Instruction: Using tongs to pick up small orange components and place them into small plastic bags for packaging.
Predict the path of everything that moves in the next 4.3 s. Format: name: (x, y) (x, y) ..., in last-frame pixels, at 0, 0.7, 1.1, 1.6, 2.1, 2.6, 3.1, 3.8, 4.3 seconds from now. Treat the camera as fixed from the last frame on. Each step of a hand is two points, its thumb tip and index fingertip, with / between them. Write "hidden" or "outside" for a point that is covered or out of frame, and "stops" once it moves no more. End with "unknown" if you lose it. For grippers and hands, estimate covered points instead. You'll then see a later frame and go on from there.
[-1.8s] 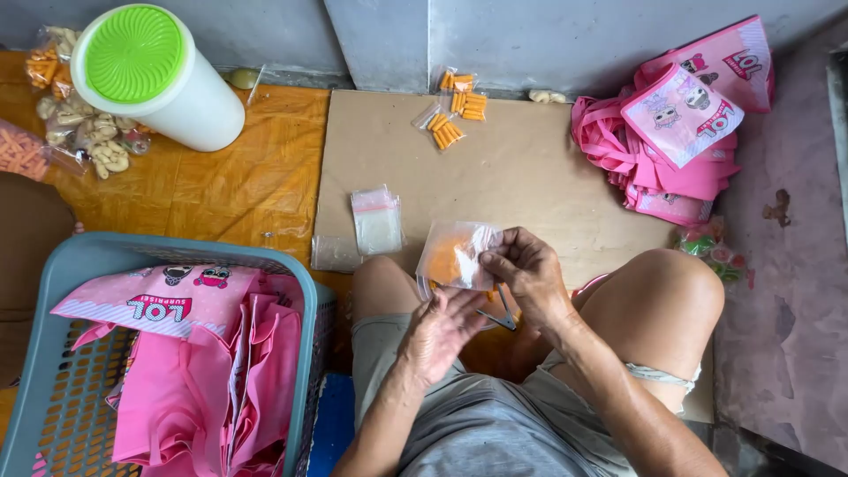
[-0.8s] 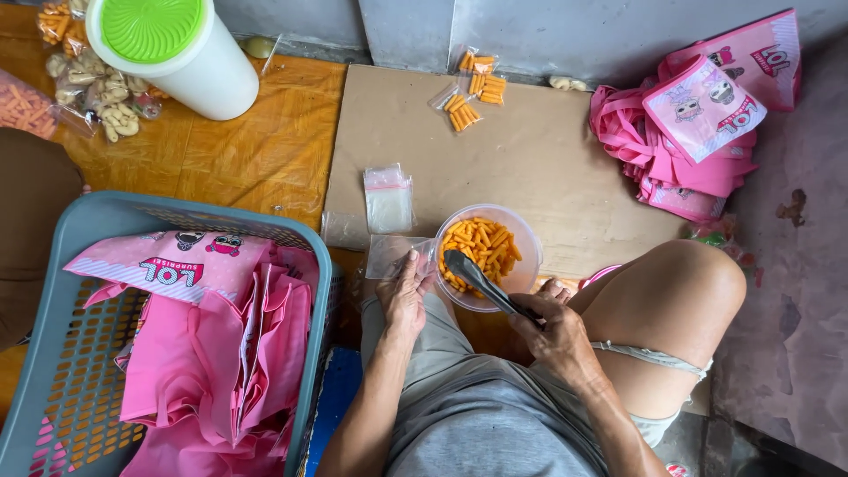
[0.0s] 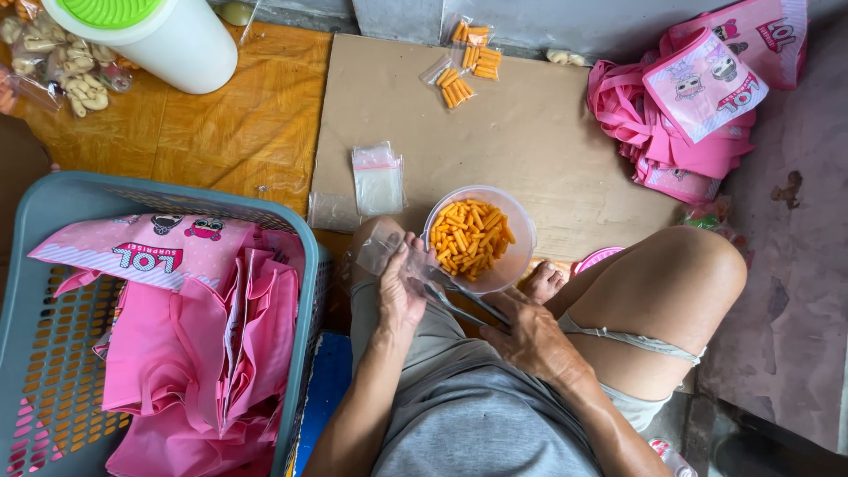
metal tongs: (461, 299) (482, 265) (497, 275) (466, 271) (476, 273) (472, 270) (485, 281) (511, 256) (506, 229)
left hand: (403, 246)/(399, 237) (399, 235)/(399, 229) (402, 233)/(403, 222) (423, 241)/(417, 229) (412, 239)/(391, 223) (425, 245)/(407, 221) (415, 241)/(409, 223) stops
right hand: (481, 328)/(484, 303) (500, 290)/(501, 283) (531, 303)/(523, 289) (494, 299)/(488, 281) (497, 307)/(499, 277) (489, 301)/(492, 272) (498, 308)/(499, 284) (533, 281)/(529, 269) (527, 237)/(528, 243)

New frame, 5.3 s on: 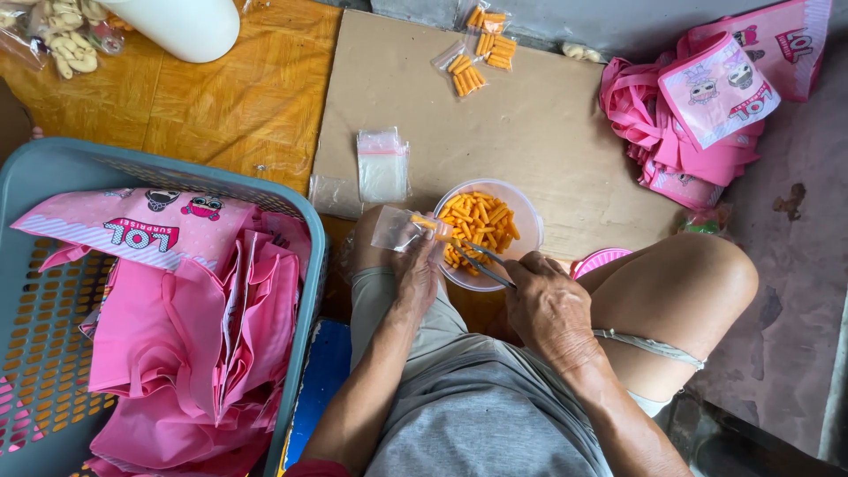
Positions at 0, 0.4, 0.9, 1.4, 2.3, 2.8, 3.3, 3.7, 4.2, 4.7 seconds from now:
metal tongs: (486, 262) (478, 263) (502, 239) (515, 248) (487, 253) (491, 236) (505, 256) (474, 255) (471, 262) (481, 272)
right hand: (506, 291)/(507, 276) (498, 292)/(500, 269) (515, 263)/(516, 245) (530, 273)/(528, 257) (506, 280)/(504, 257) (505, 261)/(504, 250) (542, 289)/(529, 276) (508, 287)/(499, 270) (496, 292)/(494, 267) (505, 299)/(501, 270)

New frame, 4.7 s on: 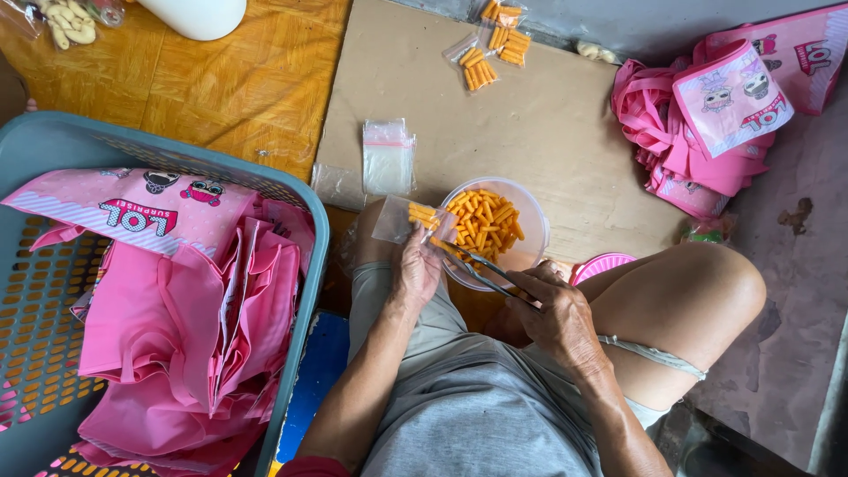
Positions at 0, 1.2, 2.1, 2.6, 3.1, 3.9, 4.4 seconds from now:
metal tongs: (488, 273) (485, 238) (507, 246) (473, 251) (484, 262) (509, 248) (512, 246)
right hand: (510, 301)/(508, 271) (508, 265)/(501, 253) (544, 284)/(533, 267) (510, 285)/(497, 264) (508, 289)/(502, 265) (532, 273)/(528, 264) (523, 278)/(528, 256)

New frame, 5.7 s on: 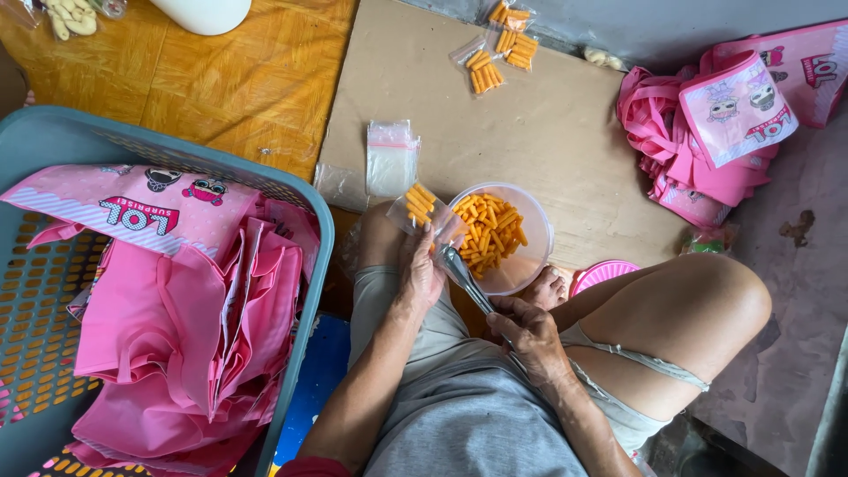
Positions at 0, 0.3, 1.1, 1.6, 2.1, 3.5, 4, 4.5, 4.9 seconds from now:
small clear zip bag: (427, 216) (443, 217) (453, 232) (440, 228) (445, 230) (438, 227) (455, 234) (444, 228) (440, 227)
metal tongs: (469, 285) (470, 272) (465, 265) (502, 287) (494, 245) (486, 291) (485, 284) (483, 271) (529, 253)
left hand: (429, 222)/(438, 209) (438, 227)/(448, 213) (423, 227)/(429, 222) (420, 222)/(429, 211) (433, 220)/(424, 208) (431, 211)/(434, 202) (451, 225)/(453, 214) (438, 216)/(444, 209) (429, 210)/(435, 208)
right hand: (487, 318)/(488, 304) (483, 303)/(483, 291) (482, 298)/(482, 281) (512, 321)/(514, 296) (511, 265)/(514, 261) (503, 323)/(496, 315) (495, 307)/(490, 301) (496, 303)/(494, 296) (542, 286)/(547, 263)

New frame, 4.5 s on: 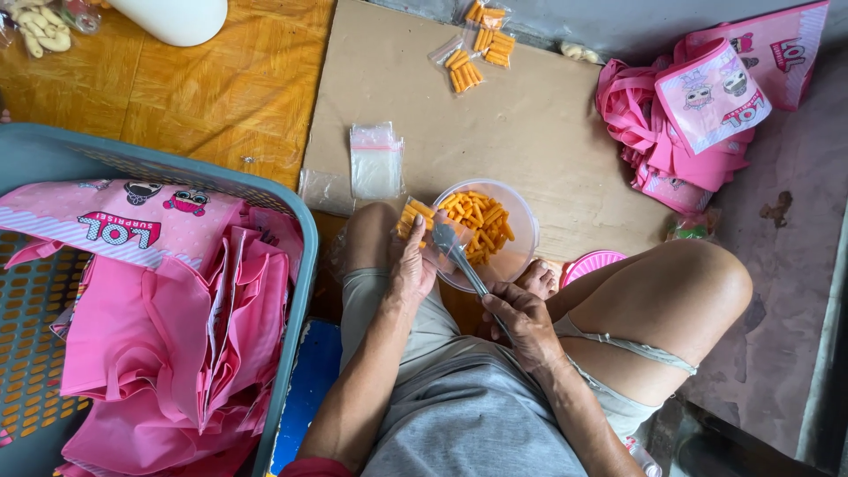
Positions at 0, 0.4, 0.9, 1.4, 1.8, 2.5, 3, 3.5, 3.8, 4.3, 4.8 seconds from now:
small clear zip bag: (427, 228) (424, 227) (421, 225) (423, 229) (422, 232) (417, 230) (415, 224) (412, 224) (419, 225) (416, 229) (399, 223)
metal tongs: (466, 268) (512, 248) (507, 245) (479, 265) (488, 272) (477, 260) (520, 237) (499, 228) (501, 254) (468, 262) (503, 238)
left hand: (420, 216)/(426, 209) (411, 211)/(417, 208) (409, 206)/(415, 209) (427, 213)/(429, 219) (419, 209)/(428, 219) (431, 221)/(433, 222) (421, 214)/(424, 212) (417, 208)/(422, 212) (428, 209)/(430, 215) (426, 219)/(423, 221) (401, 211)/(410, 212)
right hand: (481, 299)/(479, 292) (527, 279)/(530, 257) (537, 277)/(529, 268) (533, 283)/(517, 281) (548, 292)/(526, 289) (531, 274)/(515, 274) (551, 277)/(549, 249) (521, 258)/(521, 249) (556, 276)/(537, 269) (519, 278)/(509, 275) (535, 274)/(527, 247)

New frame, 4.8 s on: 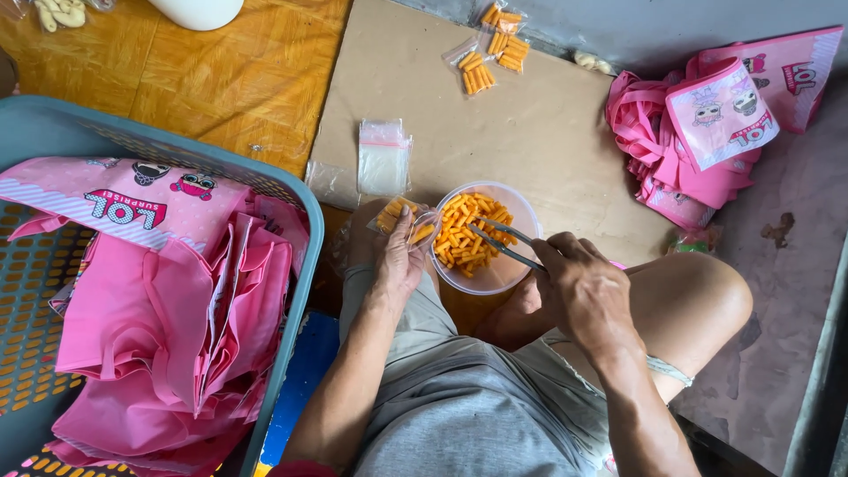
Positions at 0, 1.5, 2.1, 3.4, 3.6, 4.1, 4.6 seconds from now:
metal tongs: (510, 242) (473, 218) (491, 242) (466, 252) (467, 252) (468, 246) (479, 249)
left hand: (409, 209)/(418, 211) (409, 208)/(418, 207) (411, 207)/(419, 208) (421, 216)/(425, 206) (426, 219)/(429, 208) (438, 224)/(436, 209) (430, 219)/(424, 200)
right hand: (539, 280)/(533, 253) (502, 241)/(493, 232) (546, 282)/(525, 268) (518, 281)/(499, 269) (512, 280)/(497, 268) (503, 275)/(490, 261) (490, 277)/(509, 258)

